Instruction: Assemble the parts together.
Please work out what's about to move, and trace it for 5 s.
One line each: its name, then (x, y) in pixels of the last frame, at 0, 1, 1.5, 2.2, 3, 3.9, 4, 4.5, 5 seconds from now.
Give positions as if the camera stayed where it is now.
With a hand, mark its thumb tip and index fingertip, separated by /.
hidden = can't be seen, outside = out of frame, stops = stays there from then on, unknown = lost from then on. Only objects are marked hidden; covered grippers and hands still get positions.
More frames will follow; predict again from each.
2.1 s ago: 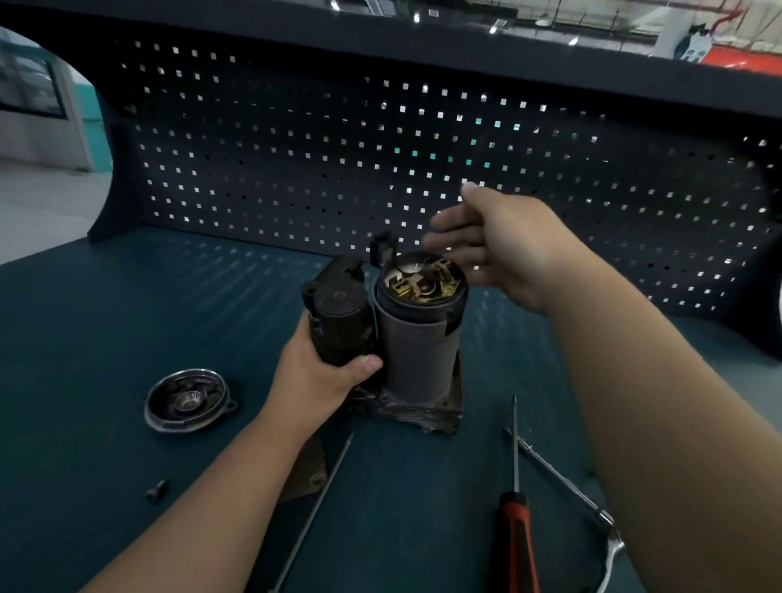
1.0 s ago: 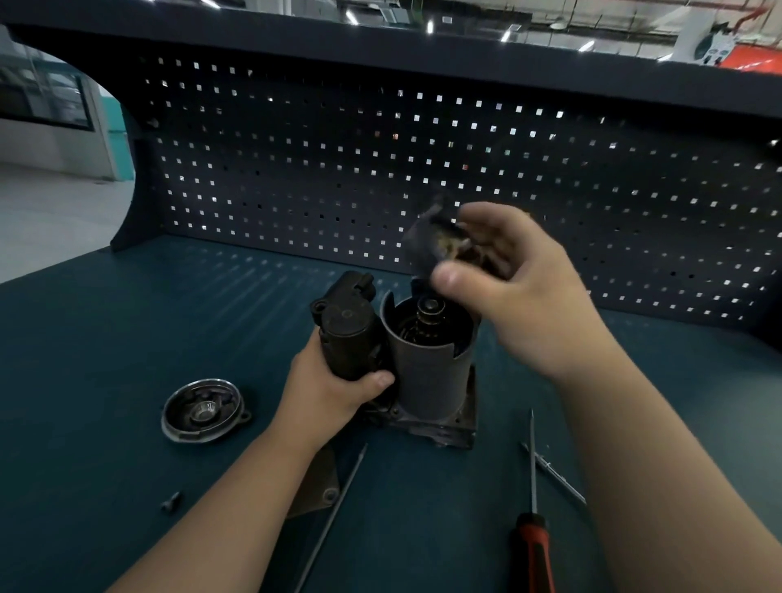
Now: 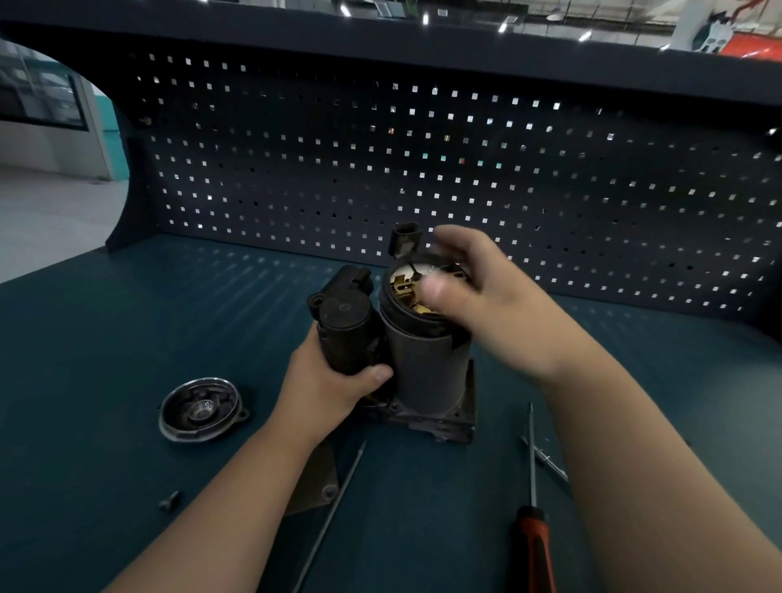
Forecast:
air compressor motor body: (415, 367) (436, 348) (437, 346) (440, 350) stops
black brush holder ring with brass contacts: (422, 291) (444, 262) (443, 261) (446, 264) (445, 267) (466, 253) (467, 253) (466, 256) (456, 256)
left hand: (396, 373)/(363, 321) (428, 236)/(387, 251) (421, 232)/(385, 245) (425, 230)/(375, 244) (401, 237)/(364, 245) (389, 241)/(363, 245) (389, 246)/(361, 245) stops
right hand: (408, 278)/(423, 232) (446, 233)/(421, 250) (472, 218)/(442, 232) (452, 234)/(435, 239) (425, 209)/(427, 233) (452, 302)/(463, 244) (458, 306)/(469, 230) (458, 302)/(482, 214) (448, 292)/(468, 223)

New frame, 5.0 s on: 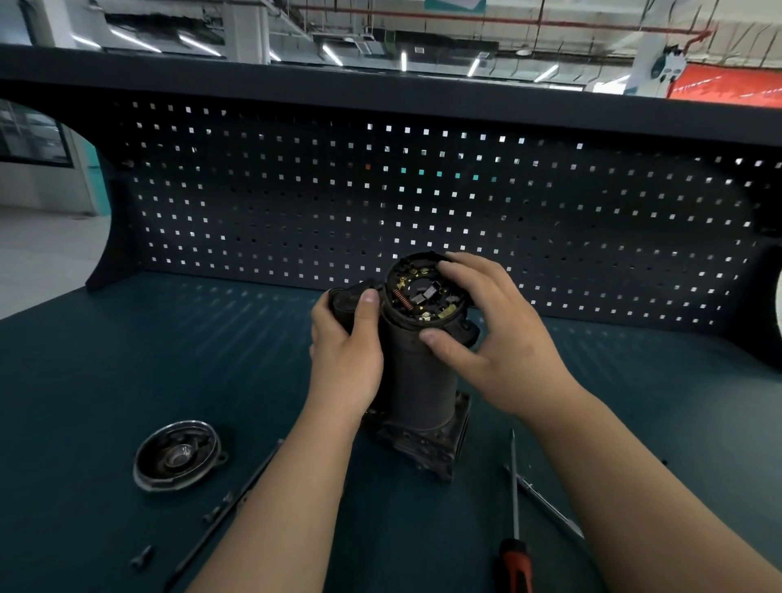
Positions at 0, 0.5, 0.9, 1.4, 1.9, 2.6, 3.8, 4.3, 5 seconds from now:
air compressor motor body: (415, 385) (415, 384) (420, 382) (421, 381) (421, 381) (418, 382) (427, 385) (433, 390) (423, 390)
black brush holder ring with brass contacts: (426, 291) (427, 296) (426, 287) (435, 287) (434, 287) (435, 300) (433, 307) (444, 312) (438, 313)
left hand: (364, 288)/(337, 283) (386, 280)/(355, 286) (397, 290)/(352, 278) (418, 300)/(361, 280) (417, 301)/(361, 280) (402, 286)/(346, 274) (403, 294)/(364, 246) (416, 277)/(423, 286) (423, 271)/(427, 289)
right hand: (417, 328)/(434, 260) (413, 322)/(432, 274) (425, 252)/(431, 278) (436, 268)/(436, 277) (424, 253)/(429, 275) (441, 244)/(410, 258) (427, 298)/(413, 298) (421, 289)/(419, 291) (425, 293)/(423, 293)

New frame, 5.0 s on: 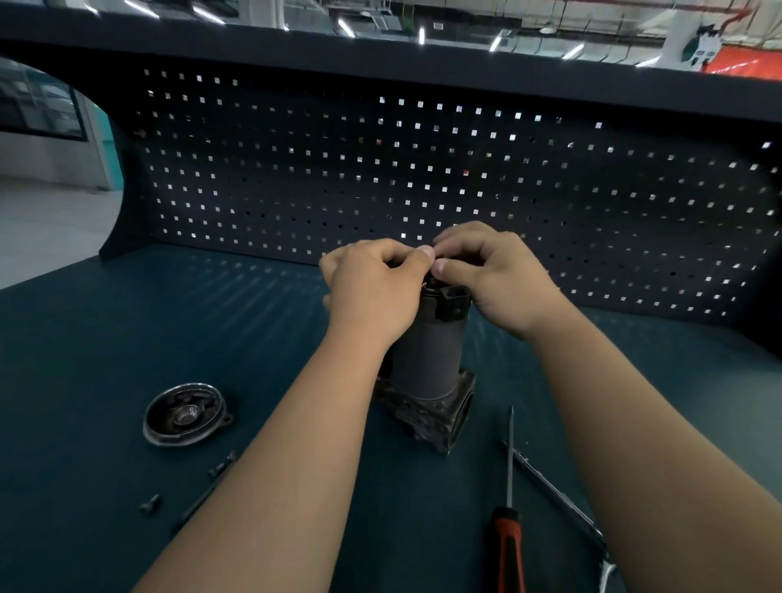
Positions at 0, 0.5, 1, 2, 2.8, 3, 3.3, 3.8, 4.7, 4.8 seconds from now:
black brush holder ring with brass contacts: (441, 286) (436, 281) (435, 275) (439, 210) (444, 266) (446, 259) (440, 258) (436, 277) stops
left hand: (428, 242)/(431, 260) (414, 243)/(418, 264) (389, 266)/(379, 219) (452, 338)/(357, 230) (419, 276)/(366, 230) (425, 283)/(366, 231) (412, 270)/(363, 231) (398, 265)/(374, 234) (393, 267)/(374, 239) (389, 268)/(370, 240)
right hand: (429, 265)/(427, 263) (444, 253)/(435, 259) (451, 221)/(426, 228) (481, 229)/(462, 205) (454, 233)/(431, 243) (459, 228)/(438, 228) (459, 225)/(435, 225) (438, 229)/(423, 218) (446, 264)/(428, 244) (445, 263)/(433, 238)

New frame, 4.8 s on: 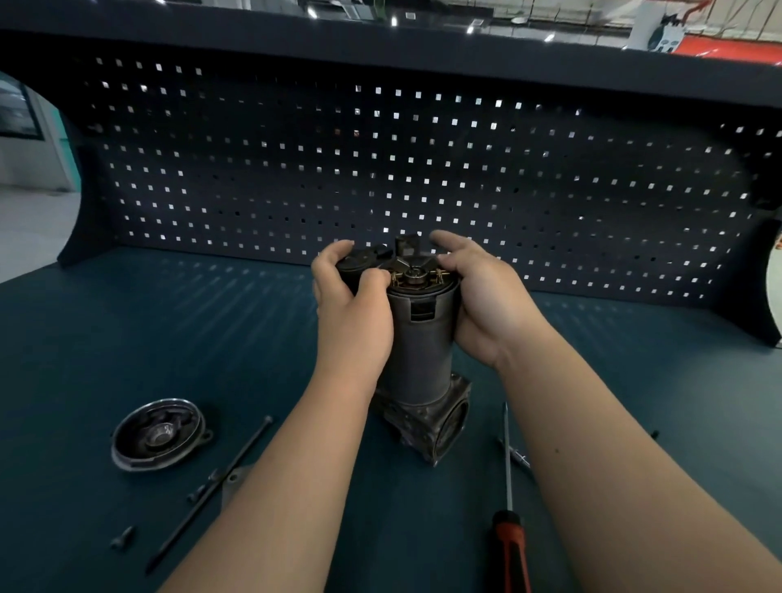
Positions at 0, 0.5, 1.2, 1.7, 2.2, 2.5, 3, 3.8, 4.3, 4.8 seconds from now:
air compressor motor body: (417, 363) (416, 363) (417, 363) (420, 362) (425, 363) (418, 361) (423, 354) (454, 370) (453, 388) (450, 389)
black brush holder ring with brass contacts: (420, 278) (420, 275) (422, 278) (426, 277) (426, 275) (425, 274) (430, 275) (447, 287) (441, 304) (440, 305)
left hand: (376, 267)/(354, 237) (391, 237)/(354, 241) (384, 242)/(363, 239) (380, 264)/(366, 238) (388, 263)/(375, 239) (403, 267)/(371, 226) (407, 268)/(369, 215) (440, 285)/(453, 264) (448, 314)/(455, 275) (448, 313)/(448, 280)
right hand: (434, 259)/(421, 232) (416, 244)/(401, 244) (430, 249)/(407, 247) (447, 271)/(425, 240) (449, 265)/(430, 239) (448, 264)/(424, 243) (439, 229)/(414, 238) (508, 263)/(489, 270) (507, 273)/(491, 252) (502, 274)/(491, 254)

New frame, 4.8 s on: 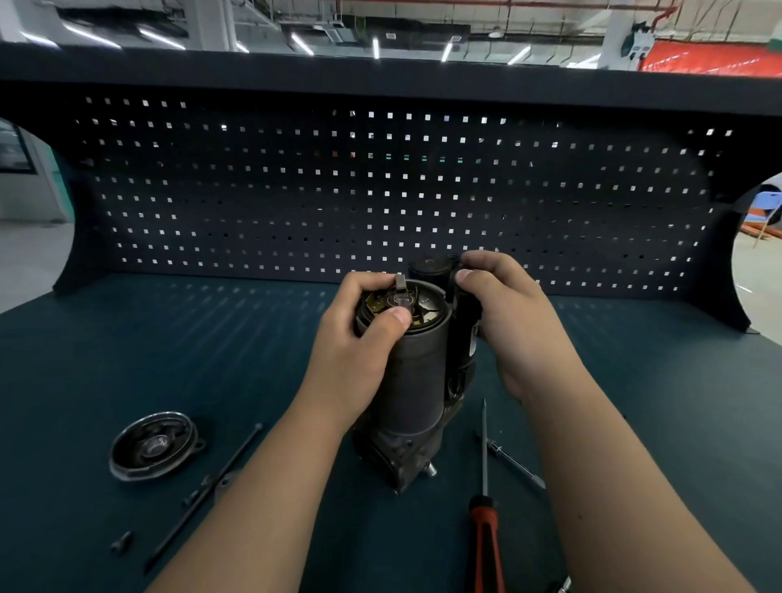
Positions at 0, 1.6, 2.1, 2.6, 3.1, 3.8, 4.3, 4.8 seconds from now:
air compressor motor body: (415, 381) (413, 387) (406, 409) (396, 452) (398, 410) (388, 405) stops
black brush holder ring with brass contacts: (403, 307) (404, 305) (405, 311) (380, 359) (413, 331) hidden hidden hidden
round metal end cap: (154, 445) hidden hidden (257, 200) (410, 259) (428, 286) (421, 289) (425, 280)
left hand: (406, 313)/(408, 284) (443, 353)/(394, 282) (446, 356)/(393, 281) (450, 364)/(411, 293) (396, 325)/(396, 285) (353, 303)/(400, 302) (339, 298)/(393, 298) (351, 304)/(390, 299)

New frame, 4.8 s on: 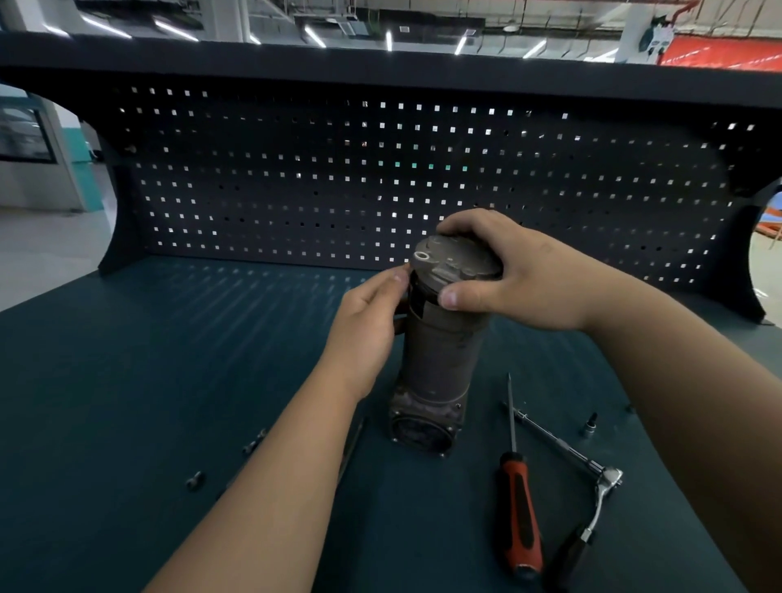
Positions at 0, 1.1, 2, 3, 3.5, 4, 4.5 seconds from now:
air compressor motor body: (436, 361) (450, 363) (446, 370) (445, 371) (450, 373) (448, 370) (453, 375)
black brush holder ring with brass contacts: hidden (456, 282) hidden hidden (439, 276) (446, 278) (446, 281)
round metal end cap: (456, 260) (559, 308) (447, 272) (438, 279) (479, 238) (549, 389) (523, 377)
left hand: (404, 272)/(439, 268) (480, 313)/(444, 264) (481, 321)/(435, 258) (479, 319)/(431, 267) (475, 329)/(416, 270) (473, 324)/(425, 270) (473, 324)/(435, 275)
right hand: (436, 293)/(431, 227) (549, 254)/(540, 298) (400, 231)/(414, 236) (377, 241)/(381, 241) (469, 172)/(459, 189) (526, 352)/(533, 363) (456, 263)/(435, 235)

